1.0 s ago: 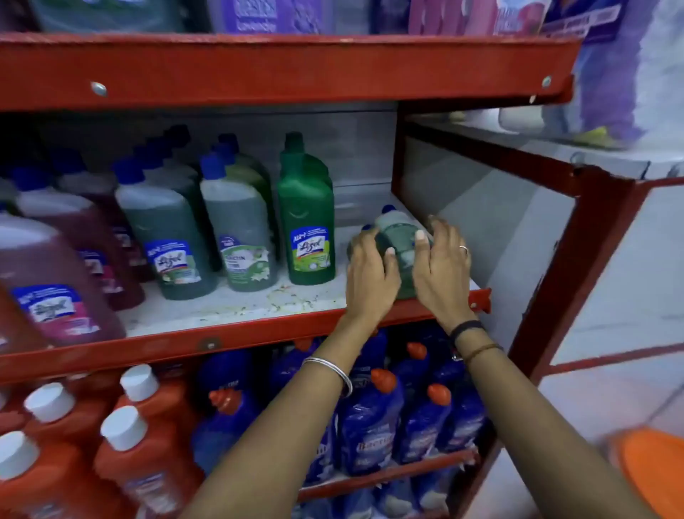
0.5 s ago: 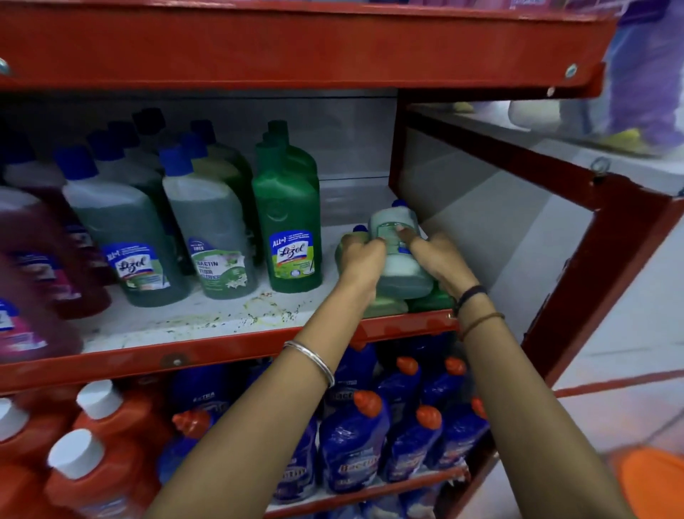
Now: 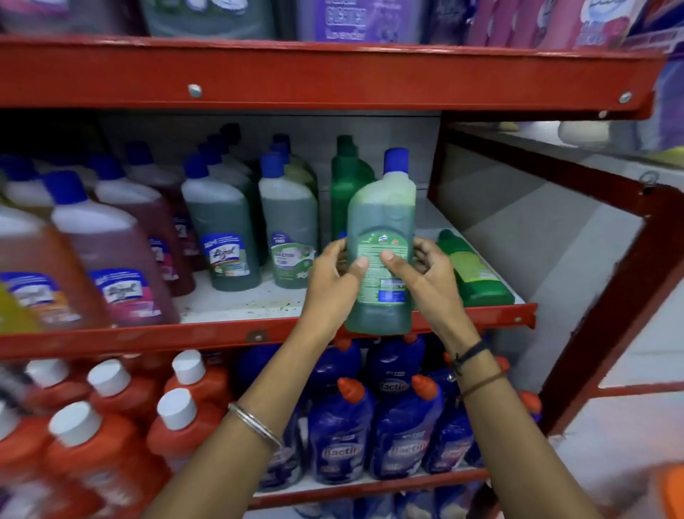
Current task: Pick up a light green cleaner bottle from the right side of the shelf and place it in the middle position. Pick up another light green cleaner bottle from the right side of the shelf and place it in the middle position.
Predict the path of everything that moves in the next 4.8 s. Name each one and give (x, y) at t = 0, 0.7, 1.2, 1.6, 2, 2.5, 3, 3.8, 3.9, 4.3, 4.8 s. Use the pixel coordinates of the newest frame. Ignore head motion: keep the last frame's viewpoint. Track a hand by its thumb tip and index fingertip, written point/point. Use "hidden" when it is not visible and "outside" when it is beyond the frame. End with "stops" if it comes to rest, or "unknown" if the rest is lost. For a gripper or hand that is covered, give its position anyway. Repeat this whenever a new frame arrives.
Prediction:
grey-green Lizol bottle with blue cap: (381, 250) (225, 245) (224, 243) (220, 247) (210, 242) (213, 248) stops
light green Bactin bottle with blue cap: (422, 278) (422, 278) (422, 278) (422, 278) (422, 278) (416, 265) (425, 266) (297, 238) (292, 242) (297, 240) (294, 244)
left hand: (364, 257)/(366, 241) (220, 287)/(203, 258) (215, 302)/(208, 277) (239, 300)/(194, 260) (227, 302)/(180, 259) (402, 289)/(396, 275) (439, 263)/(425, 254) (297, 281)/(274, 252) (289, 286)/(269, 257) (264, 304)/(275, 279) (291, 295)/(258, 252)
right hand: (381, 255)/(390, 244) (227, 270)/(250, 245) (209, 275)/(232, 251) (240, 262)/(237, 252) (233, 261)/(249, 256) (435, 281)/(441, 278) (434, 262)/(442, 269) (306, 276)/(319, 239) (300, 281)/(315, 248) (263, 265)/(287, 255) (302, 252)/(301, 236)

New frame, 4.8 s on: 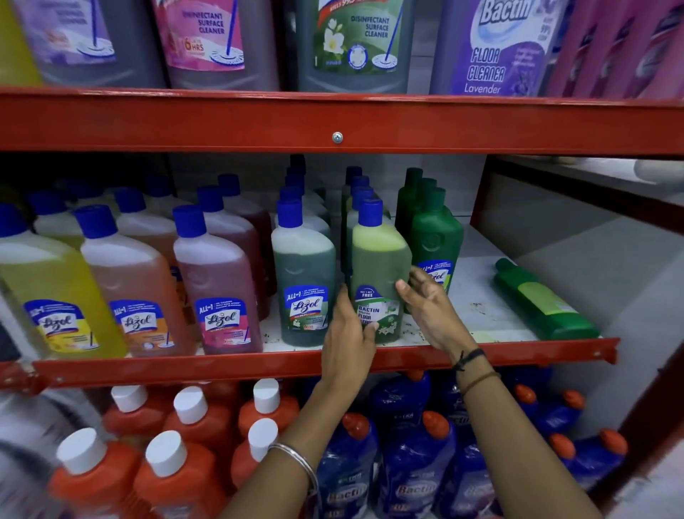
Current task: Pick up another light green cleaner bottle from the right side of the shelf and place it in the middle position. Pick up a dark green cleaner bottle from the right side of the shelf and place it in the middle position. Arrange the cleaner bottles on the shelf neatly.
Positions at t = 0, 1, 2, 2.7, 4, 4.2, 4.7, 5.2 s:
dark green Lizol bottle with green cap: (544, 303) (534, 301) (464, 273) (450, 276) (457, 280) stops
left hand: (376, 326)/(343, 282) (540, 305)/(515, 299) (461, 318)/(439, 291) (438, 326)/(415, 287) (372, 303)/(346, 275) (385, 326)/(345, 286) (294, 302)/(276, 275) (286, 320)/(260, 281)
right hand: (393, 284)/(387, 267) (542, 293)/(542, 303) (472, 290)/(476, 276) (468, 288)/(464, 277) (417, 288)/(399, 280) (421, 302)/(399, 288) (348, 326)/(336, 299) (322, 307)/(333, 295)

